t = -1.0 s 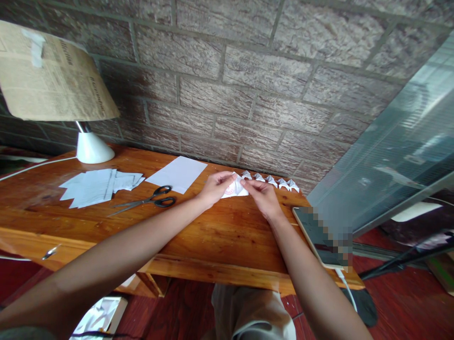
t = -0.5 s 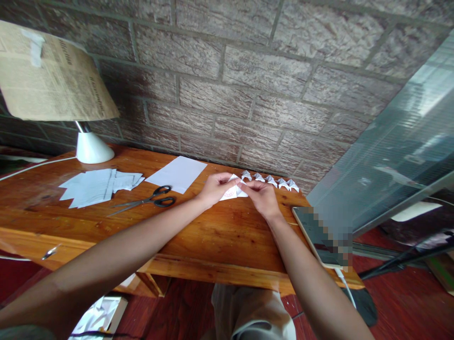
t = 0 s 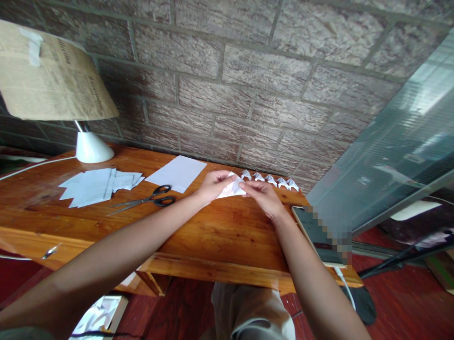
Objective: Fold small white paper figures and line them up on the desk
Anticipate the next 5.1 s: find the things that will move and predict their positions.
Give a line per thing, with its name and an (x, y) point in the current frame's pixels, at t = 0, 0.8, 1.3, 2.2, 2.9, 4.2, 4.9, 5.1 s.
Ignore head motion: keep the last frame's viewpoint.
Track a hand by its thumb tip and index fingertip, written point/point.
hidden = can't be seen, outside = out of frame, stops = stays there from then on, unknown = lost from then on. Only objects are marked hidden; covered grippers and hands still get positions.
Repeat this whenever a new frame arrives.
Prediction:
left hand: (240, 177)/(239, 181) (240, 178)/(238, 182) (240, 178)/(238, 183) (243, 187)/(241, 184) (242, 185)/(241, 183) (240, 178)/(241, 182) stops
right hand: (241, 186)/(236, 187) (244, 182)/(241, 187) (243, 182)/(243, 192) (244, 182)/(244, 186) (243, 185)/(240, 187) (250, 176)/(244, 179) (244, 182)/(244, 187) (243, 182)/(243, 186)

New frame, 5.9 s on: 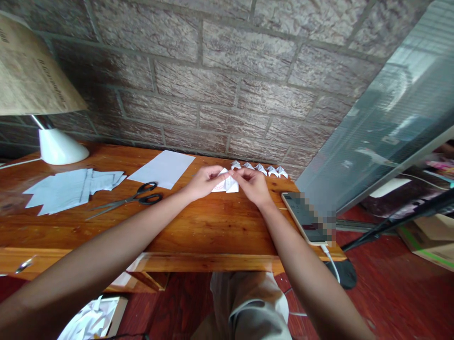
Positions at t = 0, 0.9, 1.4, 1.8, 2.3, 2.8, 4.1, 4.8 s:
left hand: (230, 175)/(225, 182) (228, 175)/(228, 170) (227, 172)/(228, 172) (229, 177)/(229, 172) (224, 174)/(228, 166) (223, 173)/(225, 165) (227, 172)/(227, 170) (228, 174)/(229, 172)

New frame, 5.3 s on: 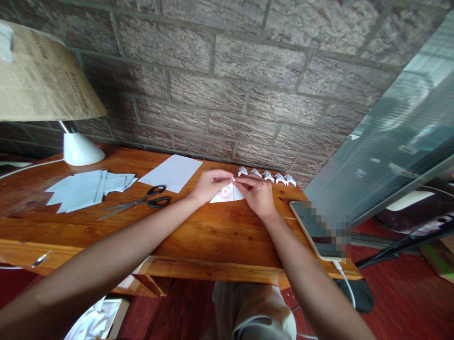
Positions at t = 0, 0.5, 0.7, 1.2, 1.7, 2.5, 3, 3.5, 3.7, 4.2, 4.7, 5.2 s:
folded white paper with red stamp: (228, 193) (229, 195) (231, 195) (235, 193) (234, 198) (235, 201) (237, 197) (233, 190) (232, 186) (232, 188) stops
left hand: (234, 181)/(233, 176) (235, 183)/(235, 178) (237, 185)/(237, 179) (239, 193)/(239, 183) (239, 197)/(240, 193) (240, 199)/(241, 195) (240, 199)/(240, 189) (236, 190)/(236, 183) (234, 185)/(233, 178) (236, 187)/(234, 182) (235, 182)/(234, 179) (235, 181)/(235, 179)
right hand: (235, 182)/(233, 181) (235, 188)/(232, 184) (236, 186)/(235, 181) (238, 186)/(237, 178) (239, 191)/(238, 188) (240, 192)/(238, 190) (241, 185)/(239, 187) (238, 166)/(235, 177) (240, 183)/(235, 185) (240, 185)/(241, 189) (238, 187)/(239, 190) (236, 185)/(237, 190)

